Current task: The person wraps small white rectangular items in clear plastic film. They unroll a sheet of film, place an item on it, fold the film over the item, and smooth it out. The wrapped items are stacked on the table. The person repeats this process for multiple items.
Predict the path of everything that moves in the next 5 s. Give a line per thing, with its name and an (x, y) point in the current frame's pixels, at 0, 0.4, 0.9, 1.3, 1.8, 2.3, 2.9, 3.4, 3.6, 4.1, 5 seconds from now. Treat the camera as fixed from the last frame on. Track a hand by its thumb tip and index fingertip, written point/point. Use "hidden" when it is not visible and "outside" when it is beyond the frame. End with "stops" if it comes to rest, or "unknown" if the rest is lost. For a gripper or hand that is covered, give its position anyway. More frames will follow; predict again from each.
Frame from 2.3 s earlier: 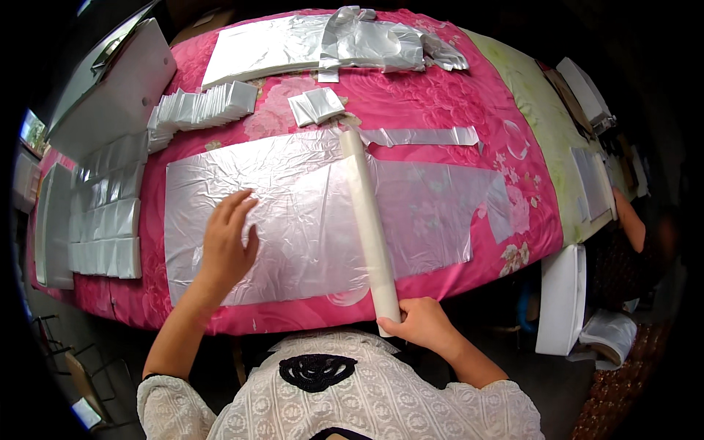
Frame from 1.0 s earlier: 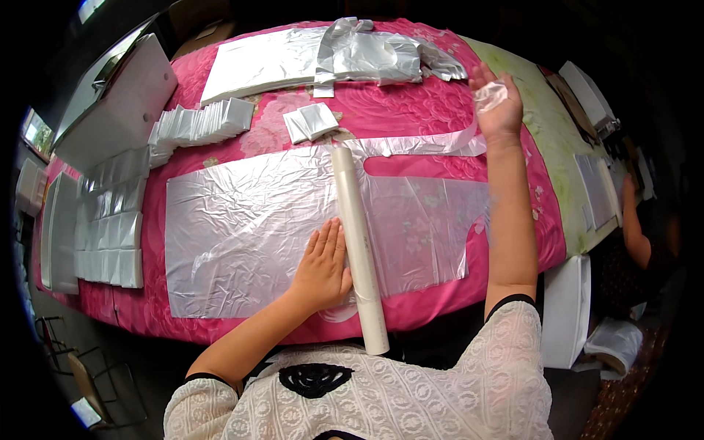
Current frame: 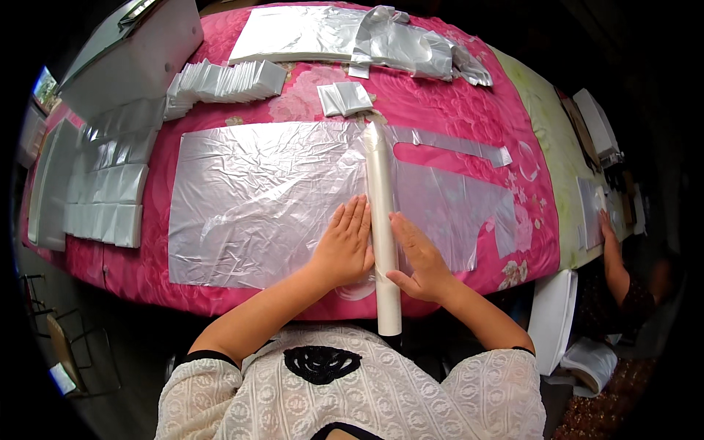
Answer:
white plastic pipe: (384, 225) (384, 226) (383, 225) (308, 221) (210, 236) (204, 235) (246, 226) (255, 235) (253, 251) (258, 285) (270, 338)
clear plastic bag: (308, 200) (287, 207) (272, 216) (255, 216) (199, 214) (196, 198) (236, 198) (254, 205) (253, 217) (265, 254) (343, 197)
left hand: (370, 246)/(365, 205) (338, 272)/(353, 235) (237, 280)/(240, 236) (147, 251)/(150, 230) (171, 312)/(160, 291) (199, 339)/(222, 315) (248, 315)/(254, 289) (231, 289)/(253, 278) (242, 302)/(255, 303) (253, 339)/(255, 332) (236, 378)/(239, 356)
right hand: (382, 276)/(386, 224) (388, 291)/(384, 249) (384, 291)/(378, 249) (282, 355)/(256, 319) (195, 254)/(183, 227) (176, 222)/(196, 189) (214, 224)/(227, 207) (226, 233)/(240, 218) (235, 219)/(246, 211) (297, 168)/(300, 174) (391, 126)/(392, 132)

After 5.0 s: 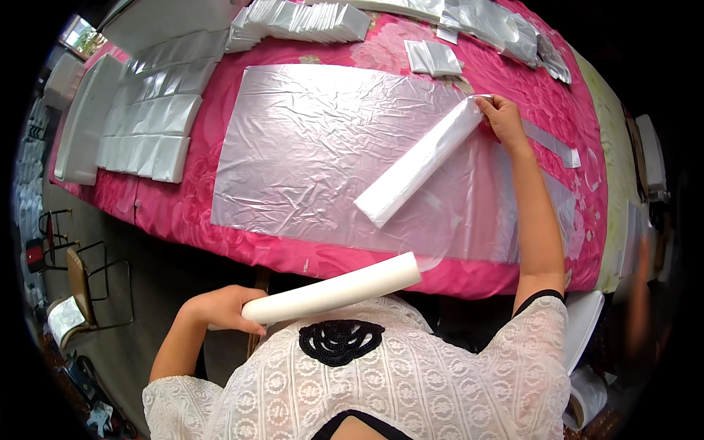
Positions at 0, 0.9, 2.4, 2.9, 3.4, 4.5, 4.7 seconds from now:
white plastic pipe: (316, 297) (402, 110) stops
clear plastic bag: (420, 161) (393, 162) (381, 196) (382, 195) (383, 200) (390, 162) (390, 161)
left hand: (265, 334)/(273, 310) (358, 306)/(380, 251) (357, 287)/(380, 261) (348, 280)/(359, 269) (352, 246)/(377, 218) unknown
right hand: (478, 100)/(477, 106) (433, 84)/(435, 82) (410, 160)/(398, 139) (403, 234)/(390, 214) (396, 220)/(388, 207) (402, 195)/(411, 167) (400, 200)/(396, 169)

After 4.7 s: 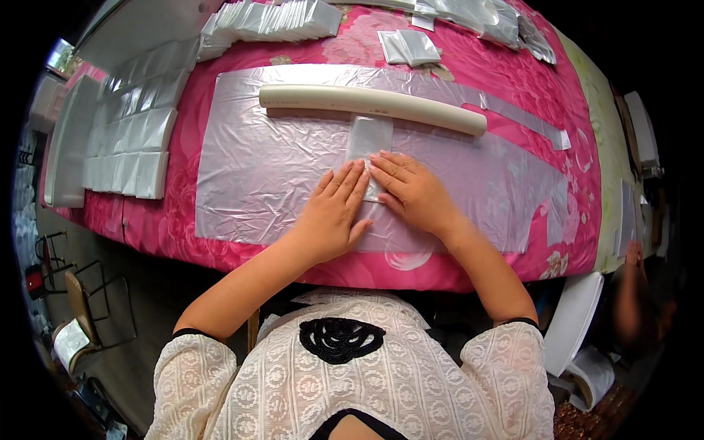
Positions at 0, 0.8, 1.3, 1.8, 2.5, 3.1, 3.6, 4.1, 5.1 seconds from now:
clear plastic bag: (368, 157) (367, 204) (366, 213) (366, 212) (367, 225) (366, 221) (364, 201) (367, 196) (357, 190)
left hand: (364, 219)/(364, 172) (349, 261)/(360, 238) (346, 259)/(357, 248) (349, 269)/(362, 258) (342, 271)/(358, 253) (342, 257)/(359, 237) (346, 213)/(323, 171) (386, 230)/(373, 175) (295, 293)/(306, 278)
right hand: (382, 197)/(374, 166) (389, 236)/(379, 226) (394, 261)/(385, 254) (391, 265)/(385, 258) (392, 256)/(383, 246) (390, 249)/(384, 237) (384, 208)/(385, 215) (380, 198)/(387, 212) (331, 198)/(342, 148)

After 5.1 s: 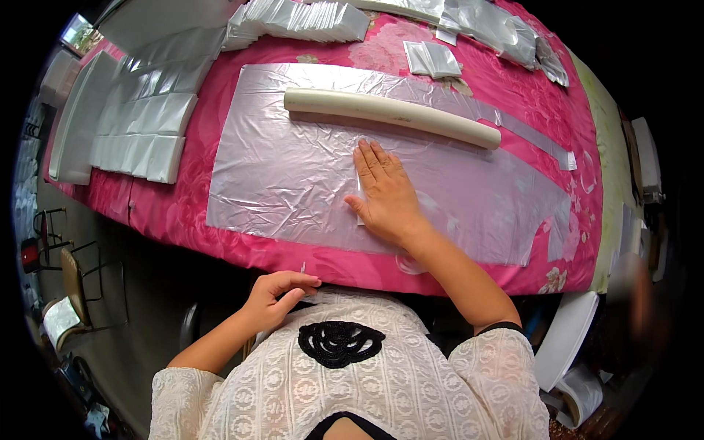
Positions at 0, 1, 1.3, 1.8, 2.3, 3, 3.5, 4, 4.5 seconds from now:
white plastic pipe: (394, 112) (394, 112) (394, 112) (422, 161) (448, 193) (445, 196) (449, 196) (454, 197) (459, 198)
clear plastic bag: (372, 192) (423, 56) (438, 59) stops
clear plastic bag: (368, 165) (368, 165) (368, 165) (368, 165) (368, 165) (427, 181) (434, 184) (433, 183) (455, 186)
left hand: (302, 289)/(314, 275) (295, 278)/(294, 263) (298, 276)/(300, 260) (367, 251)/(379, 217) (445, 257)/(459, 207) (446, 259)/(460, 214) unknown
right hand: (345, 198)/(359, 150) (431, 58)/(432, 55) (446, 57)/(461, 58) (442, 230)/(464, 197) (532, 207)/(546, 190) (486, 198)/(501, 174) (563, 219)/(565, 215) (564, 226)/(566, 225) (545, 220)/(552, 223)

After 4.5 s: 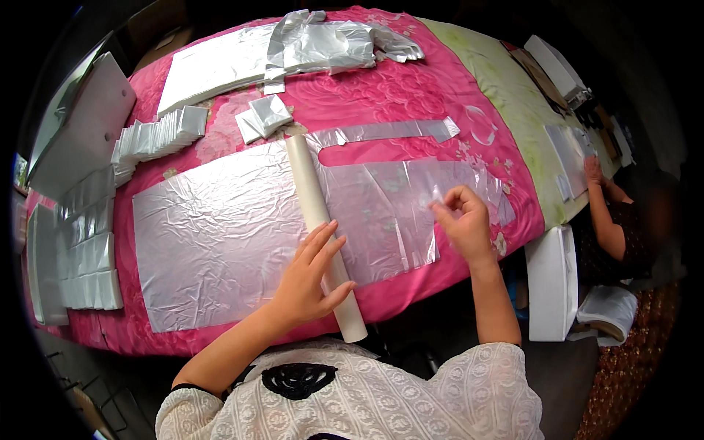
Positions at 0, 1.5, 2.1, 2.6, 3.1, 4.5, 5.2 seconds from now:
white plastic pipe: (323, 235) (338, 239) (334, 239) (334, 239) (334, 239) (242, 250) (172, 271)
clear plastic bag: (308, 229) (289, 233) (278, 234) (282, 237) (271, 231) (249, 232) (208, 229)
left hand: (350, 283)/(342, 236) (322, 258)/(312, 219) (323, 260)/(311, 220) unknown
right hand: (433, 206)/(443, 205) (354, 338)/(375, 331) (314, 142)/(305, 152) (481, 98)/(472, 91) (242, 120)/(230, 102) (244, 385)/(220, 370) (149, 286)/(140, 246)

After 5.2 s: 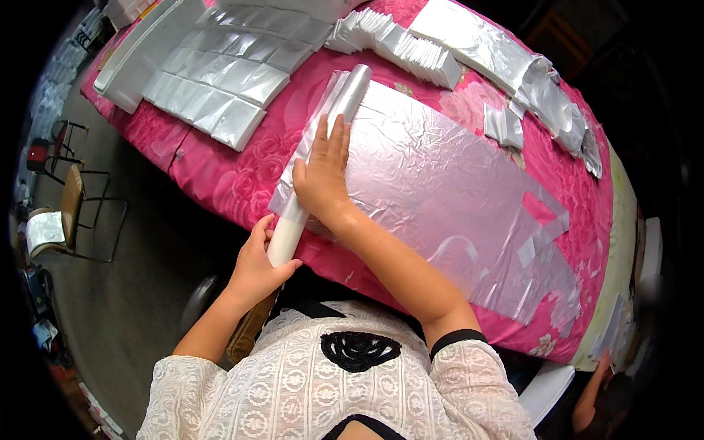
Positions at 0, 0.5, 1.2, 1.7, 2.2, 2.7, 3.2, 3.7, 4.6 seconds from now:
white plastic pipe: (320, 163) (375, 170) (362, 241) (355, 251) (334, 311) (421, 241) (421, 245) (475, 161) (478, 163)
clear plastic bag: (328, 143) (398, 137) (387, 225) (383, 232) (468, 211) (433, 215) (424, 210) (420, 217) (421, 227)
left hand: (302, 266)/(278, 221) (337, 294)/(350, 260) (328, 294)/(333, 291) (322, 308)/(324, 296) (271, 333)/(283, 319) (390, 289)/(420, 266) (385, 321)/(410, 278) (387, 311)/(416, 288) (376, 282)/(413, 258)
right hand: (297, 159)/(325, 118) (363, 154)/(371, 134) (451, 150)/(454, 145) (442, 179)/(440, 183) (529, 173)/(526, 174) (466, 161)/(465, 165) (418, 260)/(420, 232) (472, 170)/(475, 146) (421, 264)/(419, 243)

